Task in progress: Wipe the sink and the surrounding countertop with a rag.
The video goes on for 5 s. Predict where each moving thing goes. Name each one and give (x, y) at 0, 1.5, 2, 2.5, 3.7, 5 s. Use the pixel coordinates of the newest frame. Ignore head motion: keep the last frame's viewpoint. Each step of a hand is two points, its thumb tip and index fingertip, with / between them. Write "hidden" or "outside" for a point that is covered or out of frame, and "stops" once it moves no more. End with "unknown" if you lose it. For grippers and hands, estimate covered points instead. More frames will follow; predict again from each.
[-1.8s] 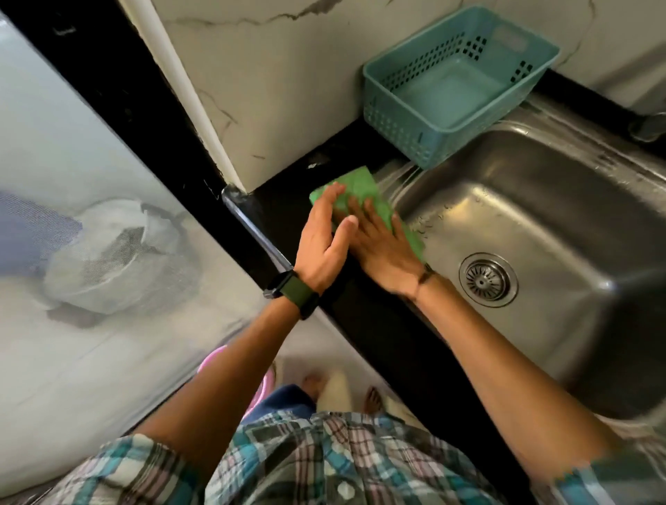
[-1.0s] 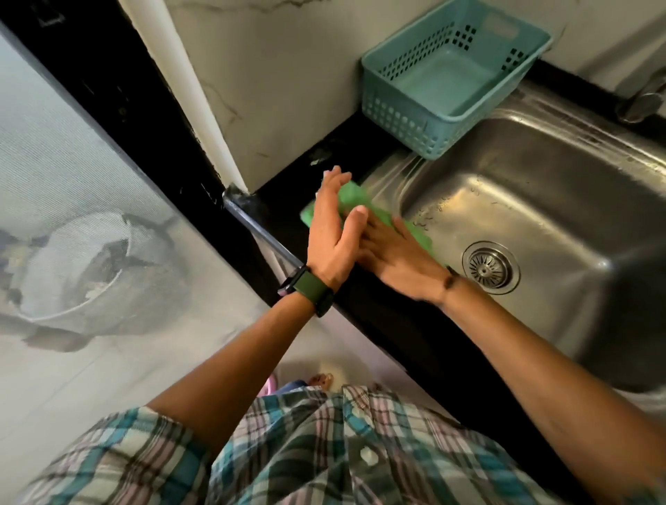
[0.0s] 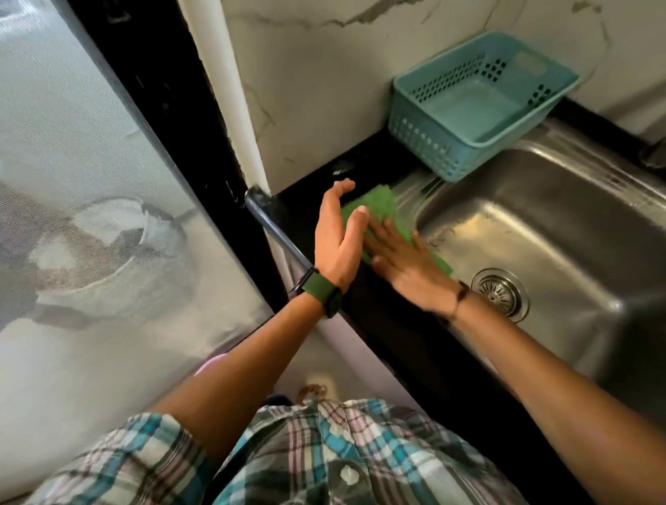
green cleaning rag: (389, 227) (409, 303) (414, 284) (598, 472) (492, 355) outside
left hand: (362, 209)/(355, 183) (382, 201)/(395, 207) (409, 211)/(422, 222) (485, 273)/(497, 290) (532, 299)/(534, 319) outside
right hand: (373, 251)/(362, 216) (384, 347)/(375, 297) (342, 274)/(340, 246) (533, 397)/(544, 369) (446, 311)/(460, 292) outside

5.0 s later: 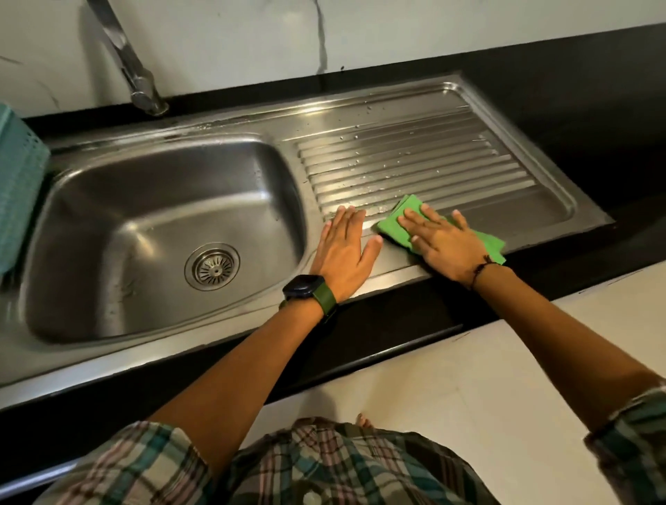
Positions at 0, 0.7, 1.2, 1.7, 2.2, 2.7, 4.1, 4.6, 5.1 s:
green cleaning rag: (432, 231) (405, 249) (378, 246) (443, 219) (401, 239) (460, 218) (535, 194) (430, 201) (381, 209)
left hand: (373, 235)/(360, 207) (382, 237)/(365, 201) (349, 214)/(345, 193) (376, 217)/(377, 196) (398, 215)/(396, 198) (408, 206)/(401, 189) (430, 195)/(420, 183) (354, 188)/(355, 181) (333, 190)/(337, 182)
right hand: (411, 237)/(397, 214) (403, 256)/(378, 264) (361, 261)/(349, 264) (442, 232)/(431, 227) (400, 251)/(377, 241) (454, 235)/(443, 203) (534, 217)/(530, 178) (417, 222)/(419, 188) (393, 226)/(371, 213)

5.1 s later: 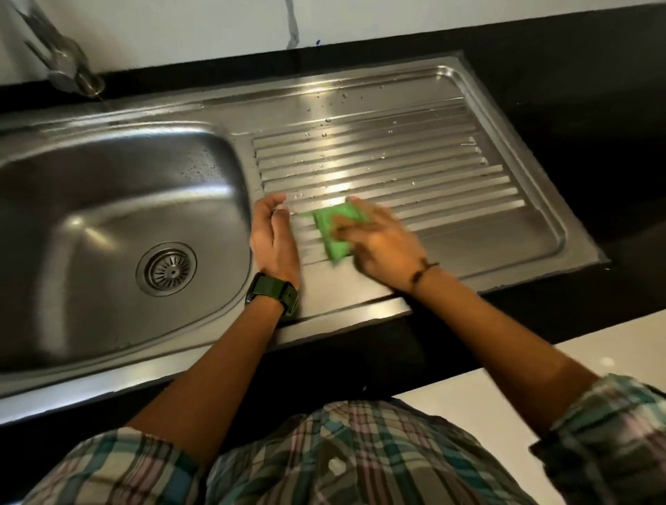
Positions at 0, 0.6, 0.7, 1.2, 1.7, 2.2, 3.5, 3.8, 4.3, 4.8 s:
green cleaning rag: (341, 228) (422, 200) (342, 215) (424, 193) (426, 189) (297, 218) (276, 167) (294, 186) (308, 155) (279, 170)
left hand: (279, 210)/(288, 197) (262, 212)/(275, 201) (262, 213)/(274, 199) (271, 215)/(280, 199) (270, 211)/(280, 197) (245, 210)/(250, 195) (258, 186)/(238, 168) (267, 181)/(249, 162) (270, 183)/(254, 160) (278, 183)/(265, 162)
right hand: (354, 249)/(330, 232) (426, 222)/(417, 201) (349, 235)/(332, 215) (436, 220)/(415, 196) (427, 213)/(414, 181) (314, 235)/(284, 220) (273, 186)/(266, 160) (285, 210)/(272, 180) (303, 171)/(298, 146) (269, 204)/(259, 169)

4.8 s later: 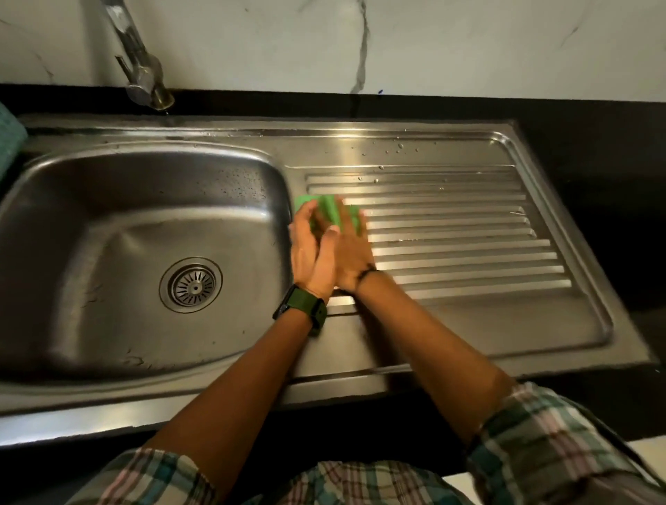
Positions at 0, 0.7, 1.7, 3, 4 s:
green cleaning rag: (328, 211) (415, 237) (536, 230) (523, 211) (489, 201)
left hand: (330, 229)/(318, 204) (342, 230)/(327, 207) (352, 211)/(349, 196) (329, 213)/(326, 195) (329, 210)/(323, 192)
right hand: (313, 243)/(308, 207) (414, 261)/(397, 241) (533, 251)/(522, 228) (520, 238)/(512, 209) (486, 225)/(480, 197)

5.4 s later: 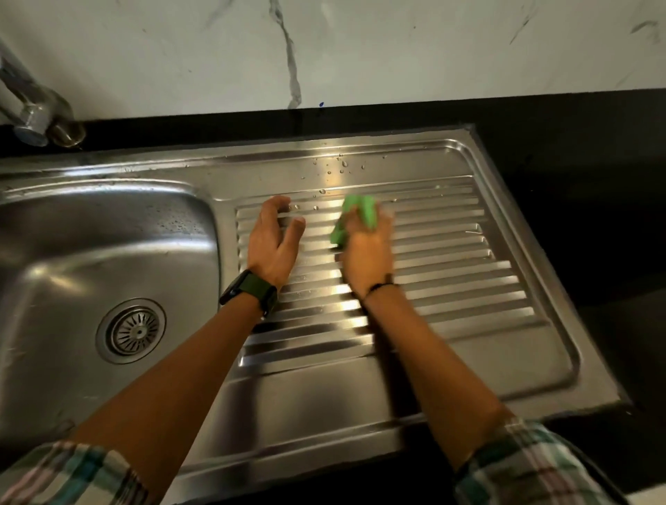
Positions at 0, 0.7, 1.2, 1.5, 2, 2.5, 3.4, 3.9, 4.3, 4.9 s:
green cleaning rag: (355, 218) (442, 197) (459, 195) (405, 190) (408, 186) (221, 195) (232, 162) (322, 158) (381, 150) (457, 147)
left hand: (300, 217)/(291, 199) (296, 219)/(287, 196) (300, 232)/(290, 208) (294, 221)/(278, 188) (252, 209)/(236, 186) (225, 203)/(219, 182) (220, 165)/(207, 148) (273, 155)/(262, 137) (318, 150)/(312, 133) (341, 167)/(334, 140)
right hand: (350, 241)/(357, 206) (432, 218)/(441, 191) (451, 221)/(455, 186) (397, 205)/(409, 181) (408, 212)/(401, 180) (226, 215)/(215, 188) (220, 185)/(209, 159) (323, 183)/(307, 152) (366, 161)/(386, 137) (457, 172)/(445, 143)

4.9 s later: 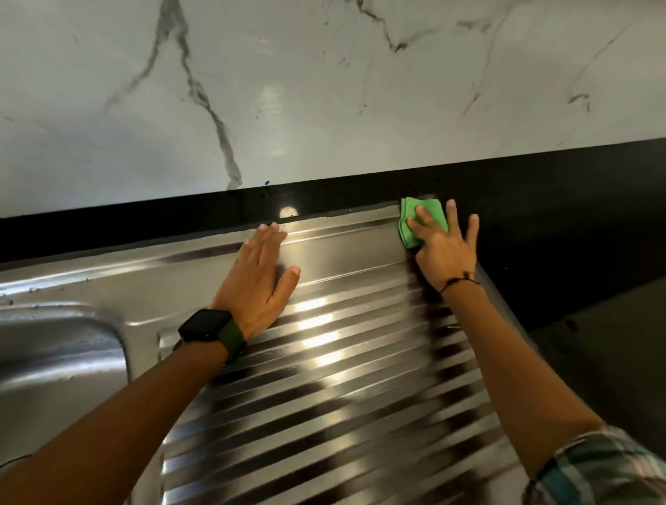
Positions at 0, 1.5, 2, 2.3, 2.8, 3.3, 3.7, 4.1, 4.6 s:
green cleaning rag: (423, 221) (453, 256) (451, 264) (417, 227) (137, 285) (154, 281) outside (76, 293) outside
left hand: (296, 267)/(285, 228) (371, 262)/(363, 226) (373, 262)/(366, 226) (370, 254)/(360, 222) (130, 322)/(112, 294) (143, 329)/(97, 308) (87, 345)/(42, 325) outside outside
right hand: (426, 247)/(409, 215) (448, 283)/(440, 243) (428, 278)/(439, 250) (398, 239)/(404, 220) (118, 342)/(116, 301) (164, 316)/(145, 274) outside (92, 323)/(74, 289) outside

